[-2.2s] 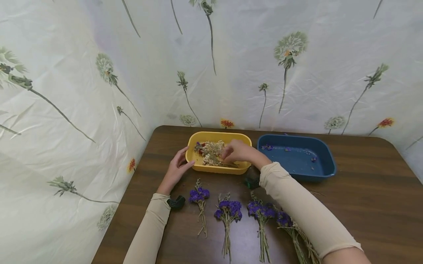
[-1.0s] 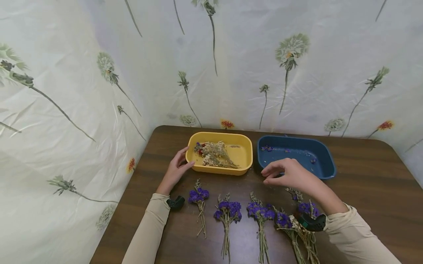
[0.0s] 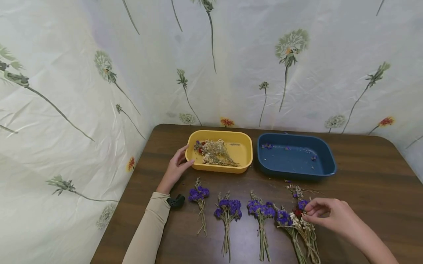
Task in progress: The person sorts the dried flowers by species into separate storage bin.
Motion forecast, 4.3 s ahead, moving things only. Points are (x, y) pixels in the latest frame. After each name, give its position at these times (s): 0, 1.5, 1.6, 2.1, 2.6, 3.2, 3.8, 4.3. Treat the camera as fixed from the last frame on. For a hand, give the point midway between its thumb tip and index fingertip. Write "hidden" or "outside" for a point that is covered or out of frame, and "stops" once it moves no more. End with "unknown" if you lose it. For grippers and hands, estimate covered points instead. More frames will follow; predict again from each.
white and red dried flower bunch: (305, 226) (302, 224) (303, 224) (304, 224) (307, 218) (299, 208) (291, 193) (276, 180)
right hand: (309, 212) (311, 228) (312, 228) (315, 227) (314, 215) (311, 203) (301, 189) (286, 176)

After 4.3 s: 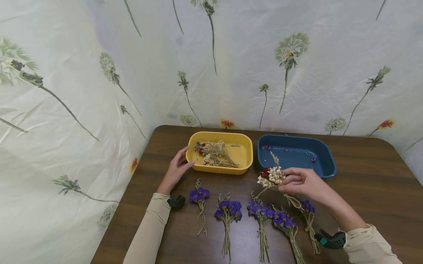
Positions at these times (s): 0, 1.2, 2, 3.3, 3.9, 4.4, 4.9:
white and red dried flower bunch: (276, 181) (242, 150) (224, 152) stops
left hand: (201, 152) (200, 152) (201, 153) (200, 152) (189, 160) (201, 195) (211, 198)
right hand: (286, 178) (251, 150) (236, 151) (240, 145) (290, 146) (330, 156) (333, 167)

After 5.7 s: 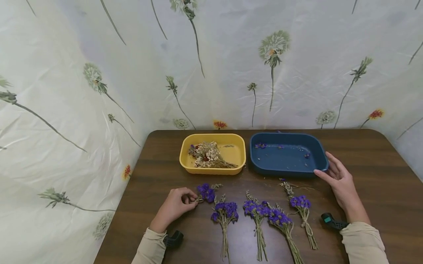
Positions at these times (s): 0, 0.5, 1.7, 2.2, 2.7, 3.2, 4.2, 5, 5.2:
small purple dried flower bunch: (203, 196) (202, 197) (214, 181) (227, 172) (239, 162) (251, 156) (270, 148) (278, 151) (279, 153)
left hand: (206, 198) (205, 198) (217, 186) (229, 177) (241, 168) (253, 161) (272, 152) (280, 154) (281, 156)

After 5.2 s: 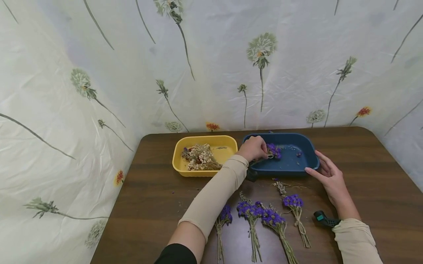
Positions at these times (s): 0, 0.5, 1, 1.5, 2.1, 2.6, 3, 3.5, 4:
purple dried flower bunch: (221, 221) (221, 221) (221, 221) (221, 221) (221, 221) (221, 221) (222, 217) (220, 206) (219, 206)
left hand: (273, 155) (271, 155) (266, 149) (251, 150) (233, 180) (226, 208) (226, 211) (222, 200) (220, 208)

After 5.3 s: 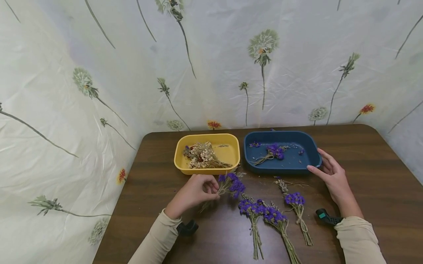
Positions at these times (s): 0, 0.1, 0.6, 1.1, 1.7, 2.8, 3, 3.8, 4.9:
purple dried flower bunch: (227, 188) (228, 186) (235, 178) (246, 168) (261, 154) (284, 153) (284, 156) stops
left hand: (227, 192) (228, 190) (234, 183) (244, 173) (258, 158) (282, 156) (282, 158) (280, 158) (268, 175)

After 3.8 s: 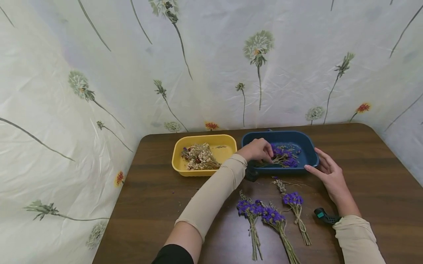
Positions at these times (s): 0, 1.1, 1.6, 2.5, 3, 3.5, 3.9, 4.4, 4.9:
purple dried flower bunch: (251, 215) (251, 215) (251, 215) (246, 208) (240, 203) (240, 203) (238, 201) (237, 196) (240, 195)
left hand: (278, 158) (266, 175) (256, 201) (248, 208) (242, 203) (238, 203) (237, 200) (235, 197) (239, 195)

